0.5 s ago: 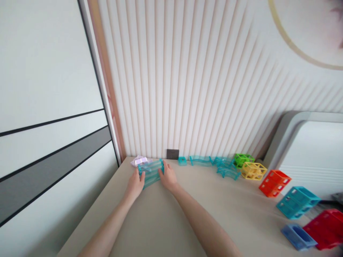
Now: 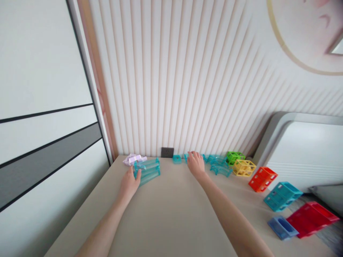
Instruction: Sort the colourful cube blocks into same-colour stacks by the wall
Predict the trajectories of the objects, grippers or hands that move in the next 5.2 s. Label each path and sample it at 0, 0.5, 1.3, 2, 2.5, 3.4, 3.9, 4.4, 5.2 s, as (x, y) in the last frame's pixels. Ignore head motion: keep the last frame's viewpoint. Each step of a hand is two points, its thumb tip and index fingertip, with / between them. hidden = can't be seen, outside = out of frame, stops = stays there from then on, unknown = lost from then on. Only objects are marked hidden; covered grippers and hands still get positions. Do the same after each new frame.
long wavy clear teal track: hidden (145, 163) (118, 161) (112, 165) (116, 171) (122, 180) stops
sloped clear teal track: (194, 158) (181, 160) (171, 166) (161, 176) stops
curved clear teal track: (221, 168) (221, 168) (221, 168) (221, 168) (221, 168) (205, 169) (189, 169) (183, 173) (181, 191)
left hand: (139, 170)/(134, 165) (141, 170)/(138, 160) (113, 164)/(110, 162) (98, 169)/(96, 170) unknown
right hand: (188, 158)/(186, 154) (186, 163)/(184, 161) (173, 169)/(172, 170) (188, 168)/(187, 163) (218, 170)/(227, 166) (206, 175)/(208, 167) (197, 175)/(192, 168) (193, 182)/(186, 174) (178, 210)/(172, 197)

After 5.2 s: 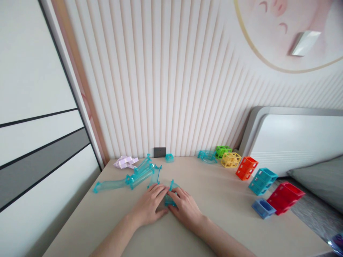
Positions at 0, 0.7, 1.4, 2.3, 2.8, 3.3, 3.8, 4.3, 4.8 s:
curved clear teal track: (169, 201) (162, 202) (163, 201) (163, 200) (163, 201) (163, 201) (164, 200) (162, 196) (162, 196)
bunch of curved clear teal tracks: (207, 156) (202, 156) (204, 157) (198, 162) (193, 162) (192, 162) (192, 163) (181, 166) (184, 167)
left hand: (166, 211)/(171, 189) (164, 208)/(169, 194) (165, 205)/(168, 194) (165, 205)/(168, 195) (165, 205)/(168, 195) (165, 205)/(168, 195) (165, 204)/(169, 194) (164, 198)/(168, 183) (160, 191)/(161, 175)
right hand: (172, 205)/(166, 194) (197, 161)/(199, 151) (208, 162)/(206, 153) (198, 165)/(198, 158) (194, 165)/(194, 158) (194, 166)/(194, 157) (194, 167)/(196, 157) (184, 171)/(183, 160) (182, 172)/(182, 162)

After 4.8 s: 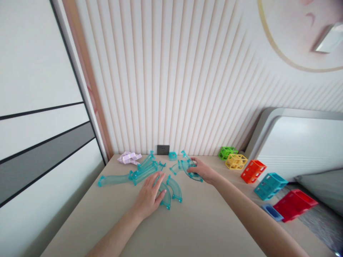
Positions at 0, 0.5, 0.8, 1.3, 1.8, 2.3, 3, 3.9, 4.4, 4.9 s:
bunch of curved clear teal tracks: (188, 166) (144, 168) (144, 163) (145, 164) (146, 162) (151, 162) stops
curved clear teal track: hidden (134, 182) (128, 184) (130, 191) (132, 193) (131, 194) (127, 195) stops
clear teal square tile: (173, 155) (173, 155) (173, 155) (173, 155) (173, 155) (167, 159) (157, 167) (137, 213) (141, 208) (141, 208)
left hand: (163, 189)/(165, 173) (132, 187)/(135, 176) (124, 189)/(126, 179) (121, 198)/(126, 187) (124, 199)/(127, 190) (121, 200)/(126, 192) (125, 200)/(125, 183) (95, 200)/(93, 196) (95, 200)/(93, 195) (109, 197)/(111, 192)
right hand: (186, 171)/(186, 162) (144, 179)/(146, 166) (144, 167)/(145, 166) (149, 161)/(149, 161) (148, 154)/(150, 152) (164, 152)/(165, 148) (160, 175)/(158, 169) (136, 226)/(134, 207) (178, 213)/(171, 201) (285, 203)/(308, 205)

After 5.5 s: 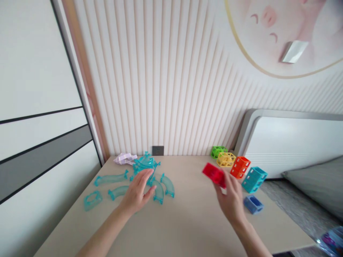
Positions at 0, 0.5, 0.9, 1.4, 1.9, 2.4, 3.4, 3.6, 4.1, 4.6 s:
red cube block: (209, 171) (145, 186) (152, 192) (150, 187) (113, 161) (115, 169) (112, 172) stops
red cube block: (216, 176) (159, 178) (164, 191) stops
red cube block: (222, 180) (163, 179) (168, 173) (172, 163) (164, 160) stops
teal cube block: (249, 186) (249, 186) (249, 186) (249, 186) (249, 186) (249, 186) (155, 185) (149, 184) (136, 192) (100, 218)
teal cube block: (254, 179) (254, 179) (254, 179) (254, 179) (254, 179) (254, 179) (159, 172) (154, 172) (180, 166) (177, 168)
teal cube block: (258, 173) (258, 173) (258, 173) (258, 173) (258, 173) (258, 173) (163, 160) (159, 160) (181, 157) (175, 162)
left hand: (152, 185)/(152, 170) (150, 188)/(149, 177) (157, 194)/(158, 185) (156, 193)/(159, 185) (116, 161)/(117, 161) (117, 168)/(117, 167) (156, 189)/(152, 172) (149, 187)/(146, 170) (136, 196)/(133, 187) (105, 218)/(99, 212)
right hand: (218, 182)/(221, 169) (163, 182)/(160, 172) (171, 178)/(171, 168) (172, 165)/(176, 161) (173, 167)/(174, 160) (248, 169)/(263, 164) (160, 170)/(159, 166) (156, 164)/(155, 164) (179, 159)/(179, 161) (177, 166)/(178, 158)

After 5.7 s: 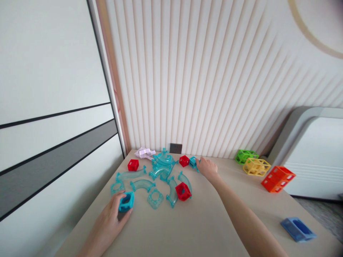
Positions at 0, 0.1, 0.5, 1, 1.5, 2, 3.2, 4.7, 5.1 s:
teal cube block: (126, 203) (126, 202) (127, 202) (127, 201) (126, 201) (127, 196) stops
teal cube block: (193, 161) (193, 161) (193, 159) (189, 154) stops
orange cube block: (271, 184) (271, 184) (271, 184) (271, 184) (271, 184) (271, 184) (170, 218) (130, 155) (129, 157)
orange cube block: (278, 179) (278, 179) (278, 179) (278, 179) (278, 179) (278, 179) (177, 207) (195, 170) (186, 169)
orange cube block: (284, 173) (284, 173) (284, 173) (284, 173) (284, 173) (284, 173) (187, 193) (190, 165) (180, 165)
left hand: (129, 206)/(126, 197) (129, 206)/(126, 196) (129, 207)/(127, 194) (129, 207)/(127, 194) (129, 207)/(127, 193) (128, 203)/(130, 192) (181, 223)/(179, 188) (136, 155)/(133, 153) (137, 148)/(137, 145)

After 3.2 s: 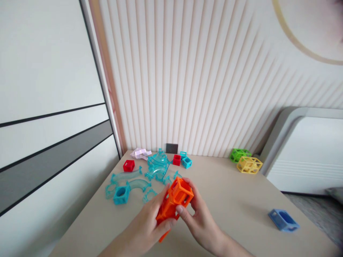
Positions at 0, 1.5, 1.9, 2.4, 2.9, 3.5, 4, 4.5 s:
orange cube block: (164, 218) (125, 156) (125, 158) stops
orange cube block: (171, 206) (190, 170) (182, 169) stops
orange cube block: (181, 192) (186, 165) (175, 165) stops
yellow cube blocks: (249, 165) (249, 165) (249, 165) (249, 165) (254, 164) (232, 160) (175, 181) (184, 190)
left hand: (173, 222)/(173, 187) (131, 155)/(128, 154) (133, 149)/(133, 146) (182, 200)/(187, 190) (177, 193)/(185, 188) (181, 198)/(187, 185) (168, 185)/(162, 169) (169, 194)/(173, 180)
right hand: (180, 206)/(184, 180) (187, 171)/(189, 159) (181, 167)/(177, 157) (181, 170)/(180, 166) (233, 158)/(236, 152) (229, 163)/(233, 162) (181, 193)/(187, 183) (188, 195)/(188, 180)

